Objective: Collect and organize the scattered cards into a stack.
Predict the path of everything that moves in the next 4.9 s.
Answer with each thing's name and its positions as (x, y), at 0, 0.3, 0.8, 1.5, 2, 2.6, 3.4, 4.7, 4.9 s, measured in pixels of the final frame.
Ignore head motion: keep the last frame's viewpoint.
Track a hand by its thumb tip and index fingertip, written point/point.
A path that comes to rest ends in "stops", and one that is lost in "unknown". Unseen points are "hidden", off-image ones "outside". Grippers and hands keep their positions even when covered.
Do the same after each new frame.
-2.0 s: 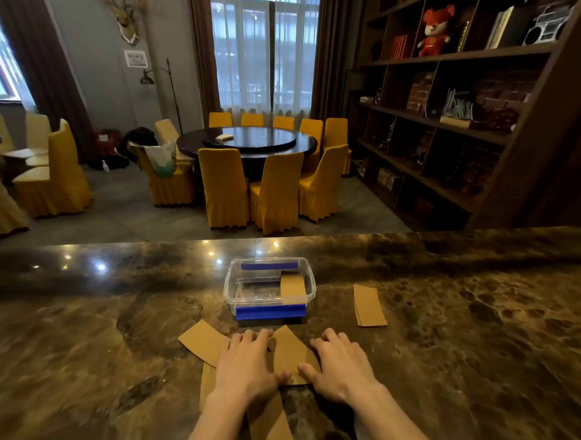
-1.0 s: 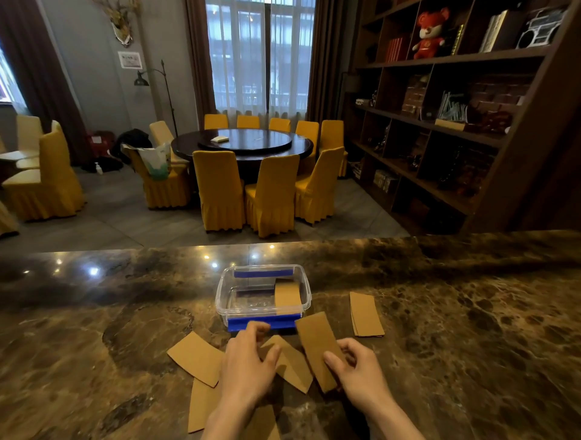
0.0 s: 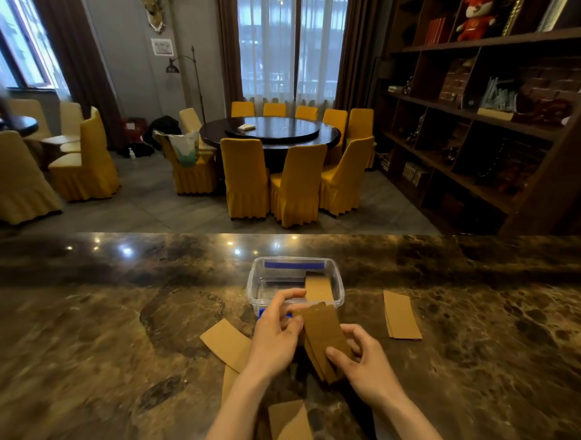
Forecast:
brown cardboard card: (327, 340) (320, 345) (309, 342) (316, 347) (330, 359) (314, 354) (323, 364) (343, 353) (372, 348)
brown cardboard card: (227, 344) (239, 349) (235, 336) hidden hidden hidden hidden hidden hidden
brown cardboard card: (230, 382) (230, 382) (230, 382) (230, 382) (230, 382) (230, 382) (249, 380) hidden hidden
brown cardboard card: (290, 423) (290, 423) (290, 423) (290, 423) (300, 431) (289, 355) hidden hidden hidden
left hand: (299, 315)/(305, 292) (241, 328)/(220, 301) (226, 320)/(218, 295) (275, 346)/(275, 318) (302, 438)/(299, 390) (274, 329)/(290, 315) (256, 394)/(253, 326) (335, 370)/(316, 332) (364, 361)/(341, 324)
right hand: (326, 350)/(330, 332) (322, 349)/(321, 344) (308, 347)/(306, 338) (317, 351)/(316, 338) (330, 363)/(328, 351) (315, 357)/(315, 338) (323, 364)/(322, 353) (344, 367)/(348, 347) (382, 368)/(387, 346)

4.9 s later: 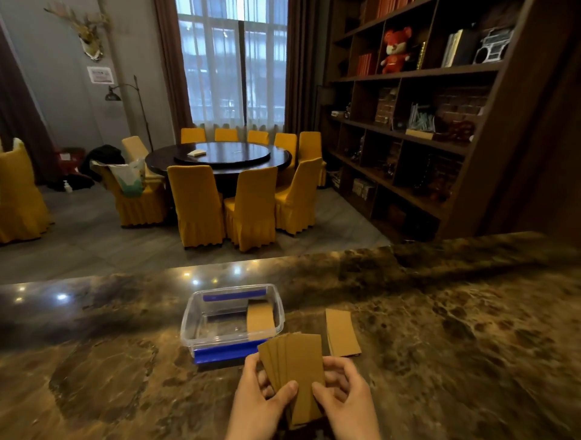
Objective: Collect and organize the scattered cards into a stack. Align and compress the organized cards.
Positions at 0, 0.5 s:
brown cardboard card: (304, 376) (350, 322)
left hand: (297, 391)/(274, 354) (344, 327)/(320, 309)
right hand: (314, 395)/(317, 371) (358, 326)/(361, 313)

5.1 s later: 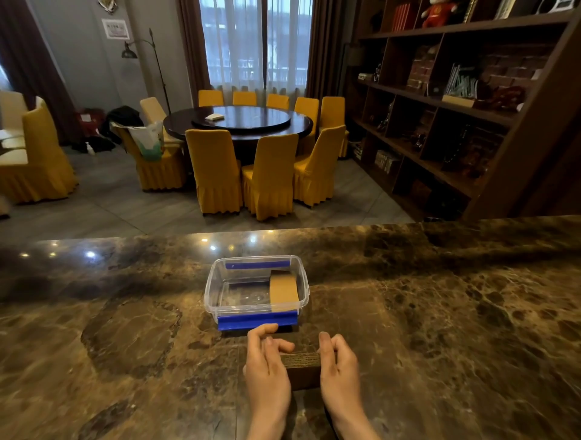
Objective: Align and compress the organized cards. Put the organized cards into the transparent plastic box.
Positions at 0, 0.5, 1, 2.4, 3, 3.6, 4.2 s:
brown cardboard card: (301, 370) (305, 373) (302, 373) (307, 376) (291, 329) (282, 316) (274, 282)
left hand: (267, 336)/(278, 328) (267, 341)/(280, 335) (265, 347)/(279, 339) (301, 383)/(308, 360) (290, 342)/(284, 325) (285, 316)/(276, 303) (262, 278)/(249, 266)
right hand: (323, 333)/(320, 359) (327, 333)/(325, 360) (327, 336)/(321, 360) (323, 341)/(314, 361) (314, 333)/(308, 329) (288, 324)/(293, 307) (281, 281)/(286, 268)

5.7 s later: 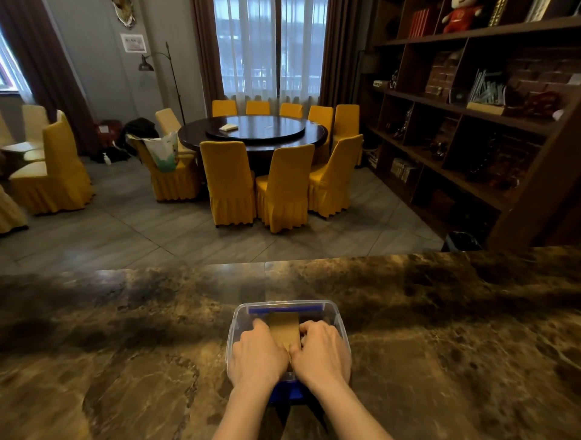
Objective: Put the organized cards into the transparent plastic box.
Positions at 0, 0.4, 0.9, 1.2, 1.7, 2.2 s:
brown cardboard card: (284, 334) (288, 339) (287, 340) (287, 346) stops
left hand: (278, 338)/(264, 325) (291, 340)/(282, 310) (287, 344)/(282, 312) (289, 341)/(276, 309) (291, 351)/(284, 332) (294, 376)/(287, 362)
right hand: (291, 334)/(296, 323) (293, 341)/(300, 318) (292, 337)/(298, 316) (294, 333)/(291, 325) (294, 344)/(293, 347) (297, 368)/(295, 365)

